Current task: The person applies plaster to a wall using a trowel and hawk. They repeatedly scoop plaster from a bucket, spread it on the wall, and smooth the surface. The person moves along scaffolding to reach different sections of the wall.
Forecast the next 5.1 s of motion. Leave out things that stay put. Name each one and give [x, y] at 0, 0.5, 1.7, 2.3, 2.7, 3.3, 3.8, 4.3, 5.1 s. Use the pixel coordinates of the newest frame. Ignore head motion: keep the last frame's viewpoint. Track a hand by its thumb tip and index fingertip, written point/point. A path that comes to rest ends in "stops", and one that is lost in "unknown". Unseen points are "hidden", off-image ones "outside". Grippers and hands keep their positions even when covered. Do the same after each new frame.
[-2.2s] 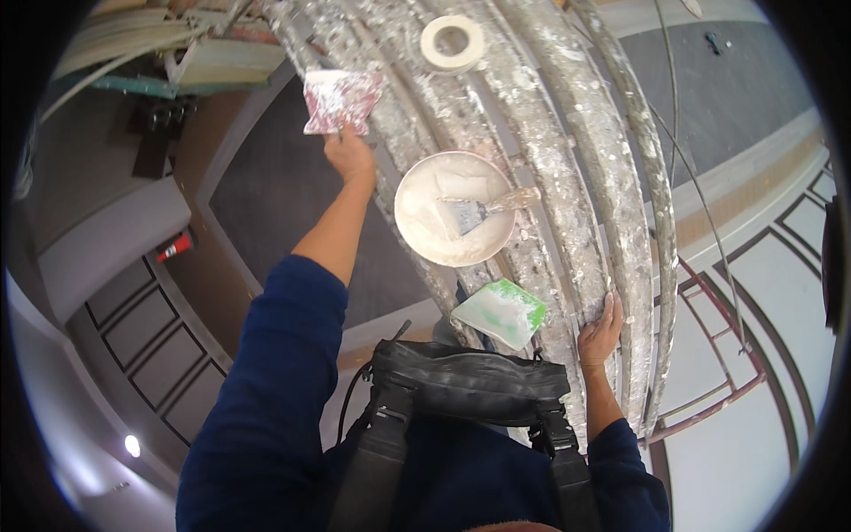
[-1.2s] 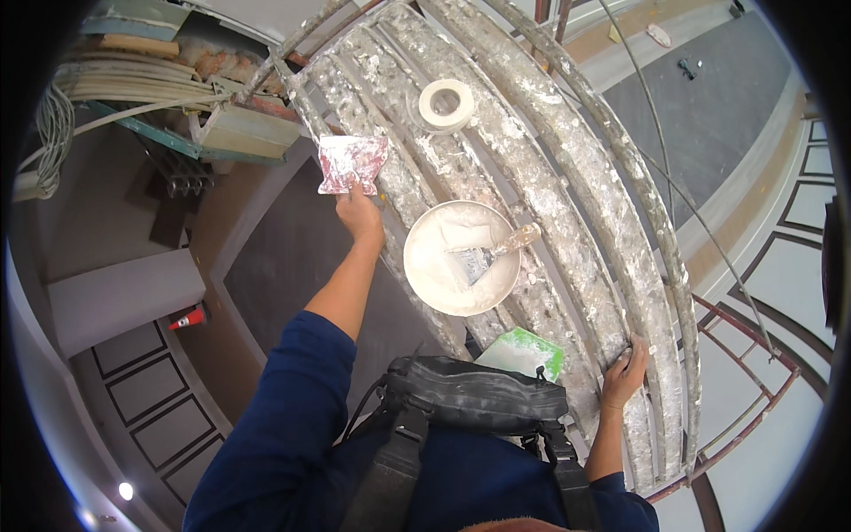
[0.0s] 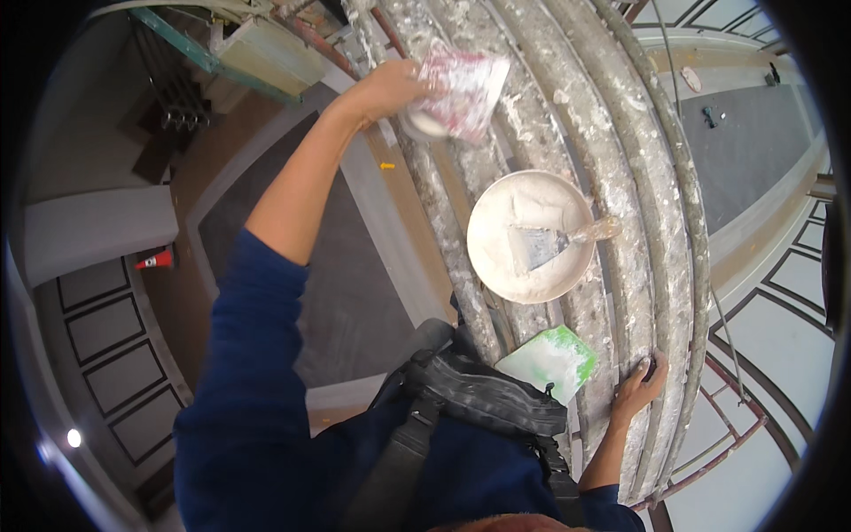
red plaster-stained scraper: [461, 93] [419, 194] hidden [279, 229] [260, 210] hidden hidden [484, 263] [433, 262]
red bowl of plaster: [531, 237] [531, 237] hidden hidden hidden hidden hidden [509, 233] [479, 244]
roll of white tape: [425, 121] [442, 61] stops
left hand: [440, 83]/[434, 80] [403, 208]/[410, 197] [321, 248]/[322, 244] [281, 230]/[283, 233] [260, 216]/[269, 215] [326, 274]/[349, 260] [476, 248]/[486, 231] [467, 239]/[480, 220] [428, 255]/[446, 234]
right hand: [648, 362]/[658, 352] [639, 354]/[646, 344] [411, 377]/[423, 378] [338, 386]/[343, 389] [298, 383]/[302, 390] [468, 382]/[484, 386] [538, 344]/[559, 343] [544, 329]/[563, 333] [521, 327]/[534, 333]

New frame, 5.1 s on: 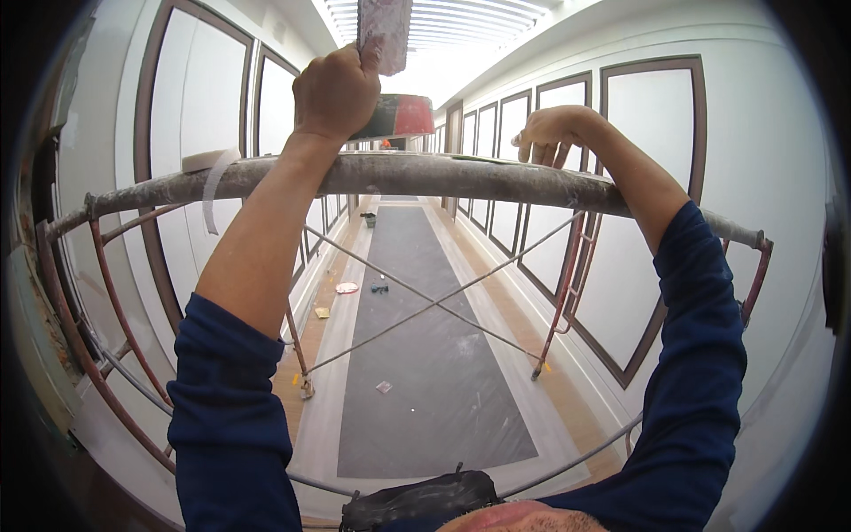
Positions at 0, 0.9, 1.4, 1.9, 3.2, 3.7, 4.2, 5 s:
red plaster-stained scraper: [384, 33] hidden hidden outside outside outside outside outside
green plastic scraper: hidden [647, 150] [542, 478] outside outside [497, 519] [489, 516] [513, 507]
red bowl of plaster: [392, 117] [361, 124] [232, 506] outside outside outside stops
metal putty knife: hidden hidden [252, 445] outside outside stops
left hand: [373, 48]/[360, 69] [299, 18]/[273, 22] outside outside outside outside outside outside
right hand: [518, 144]/[530, 158] [688, 145]/[686, 154] [562, 456]/[553, 448] outside outside [498, 520]/[499, 519] [491, 516]/[493, 514] [509, 516]/[510, 513]

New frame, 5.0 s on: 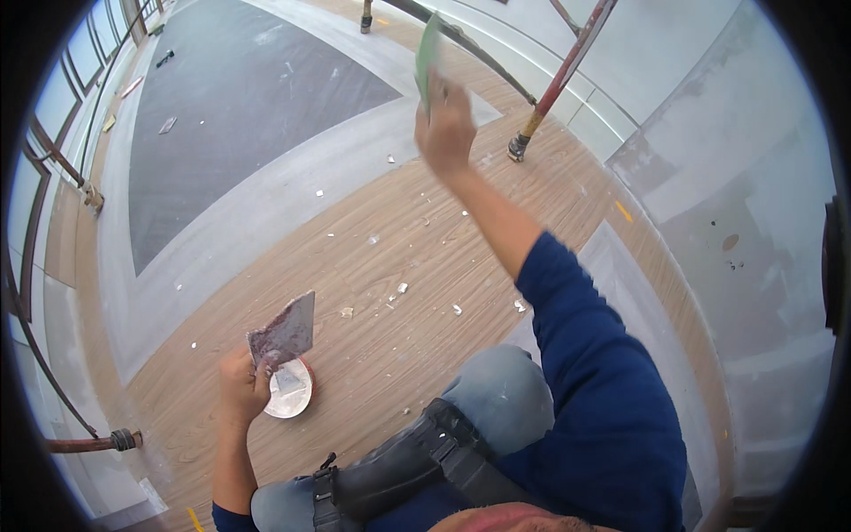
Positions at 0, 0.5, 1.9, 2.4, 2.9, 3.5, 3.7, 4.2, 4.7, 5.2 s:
red plaster-stained scraper: [283, 331] [290, 376] [256, 335] [224, 378] outside hidden hidden hidden hidden hidden
green plastic scraper: [428, 64] [429, 273] [506, 219] [537, 277] [631, 460] hidden hidden hidden hidden hidden
left hand: [266, 362]/[268, 362] [273, 394]/[272, 395] [241, 341]/[226, 316] [208, 386]/[201, 374] unknown
right hand: [430, 97]/[429, 76] [449, 267]/[448, 265] [515, 215]/[517, 215] [534, 275]/[538, 274] [645, 461]/[643, 450] unknown

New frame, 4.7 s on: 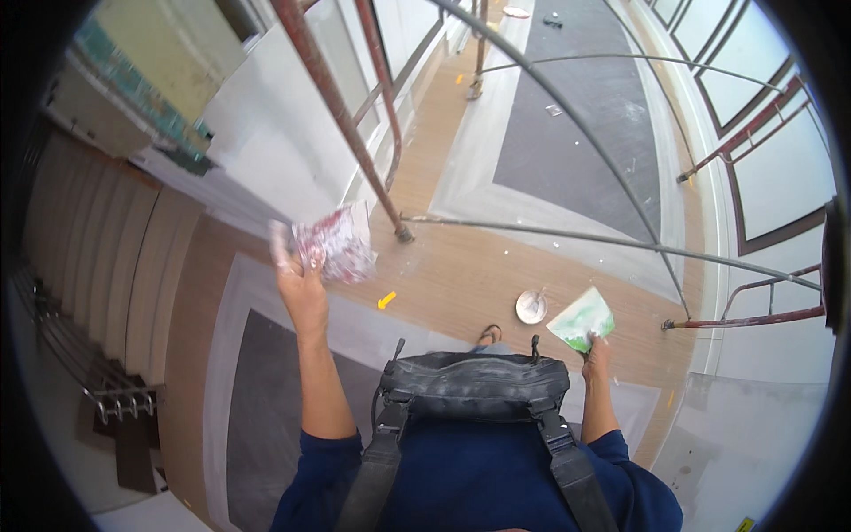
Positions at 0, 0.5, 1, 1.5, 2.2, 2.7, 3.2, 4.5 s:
red plaster-stained scraper: [334, 245] [309, 135] [339, 114] [342, 96] [376, 38] [377, 53] [376, 213] [400, 254]
green plastic scraper: [582, 321] [552, 79] [490, 34] [472, 29] outside outside [481, 103] [445, 243]
metal scaffold with plank platform: [612, 173] [612, 173] [481, 44] [480, 3] outside [536, 10] [418, 198] [418, 198]
left hand: [313, 250]/[283, 225] [302, 137]/[310, 124] [320, 110]/[329, 100] [323, 97]/[330, 88] [361, 41]/[365, 34] [359, 54]/[365, 48] [360, 199]/[368, 201] [402, 234]/[400, 232]
right hand: [594, 332]/[592, 328] [580, 55]/[559, 56] [486, 9]/[464, 25] outside/[468, 10] outside outside [497, 104]/[499, 101] [483, 238]/[485, 235]

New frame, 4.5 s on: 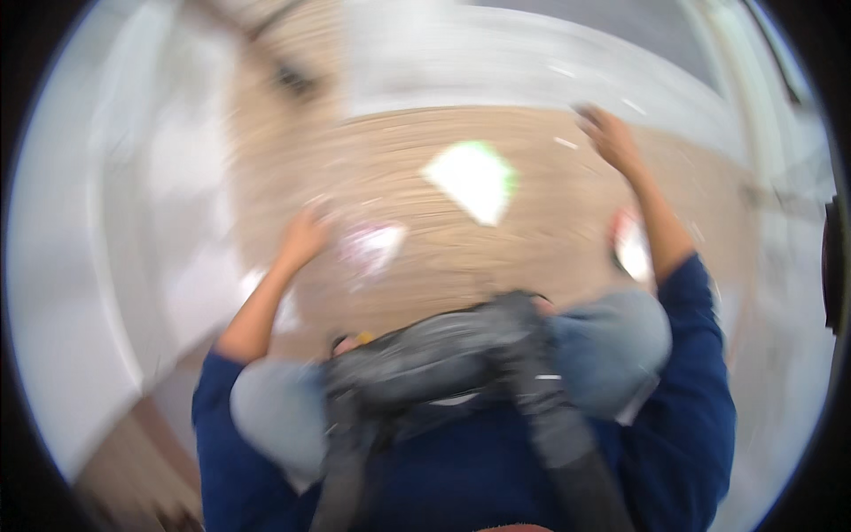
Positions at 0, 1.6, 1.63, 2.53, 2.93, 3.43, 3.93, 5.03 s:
green plastic scraper: [472, 180] [511, 208] [510, 208] [474, 189] [386, 218] [366, 289] [273, 288] [356, 207]
left hand: [332, 219]/[327, 215] [353, 292]/[341, 272] [352, 290]/[338, 271] [319, 169]/[315, 170] [362, 288]/[360, 294] [339, 284]/[336, 256] [255, 295]/[255, 289] [356, 229]/[360, 222]
right hand: [592, 127]/[587, 116] [507, 182]/[512, 162] [510, 186]/[516, 165] [486, 177]/[486, 170] [402, 221]/[401, 211] [363, 279]/[367, 268] [558, 127]/[548, 93] [396, 164]/[404, 166]

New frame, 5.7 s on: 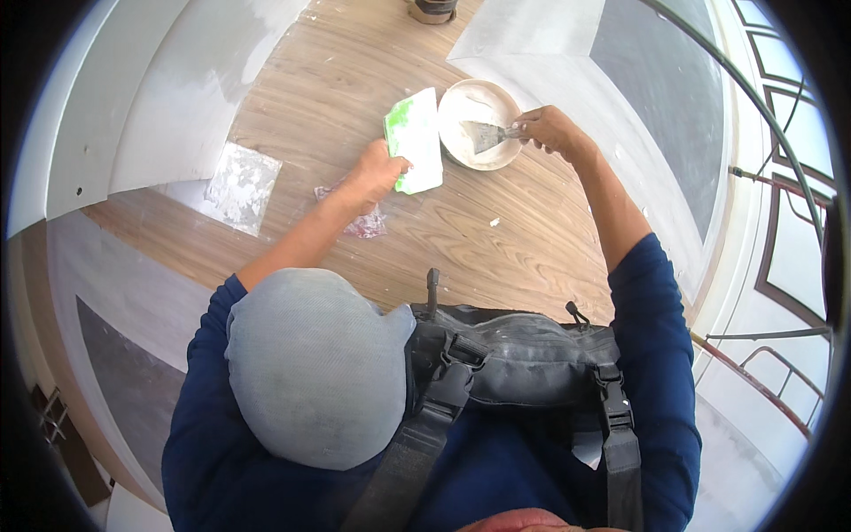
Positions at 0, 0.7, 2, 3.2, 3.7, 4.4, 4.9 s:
red plaster-stained scraper: [359, 218] [359, 218] [359, 218] [359, 218] [387, 224] [601, 6] [576, 15]
green plastic scraper: [414, 141] [426, 145] [480, 140] [273, 117] [257, 125] [323, 54] [329, 10]
metal putty knife: [493, 133] [483, 139] [517, 138] [503, 145] stops
left hand: [411, 164]/[415, 155] [417, 165]/[421, 152] [456, 138]/[462, 136] [234, 141]/[255, 119] [228, 159]/[246, 130] [294, 99]/[310, 56] [319, 66]/[326, 27]
right hand: [518, 133]/[512, 129] [505, 136]/[502, 132] [567, 171]/[569, 160] [330, 236]/[310, 222] [434, 207]/[418, 197] [704, 45]/[669, 7] [670, 36]/[640, 15]

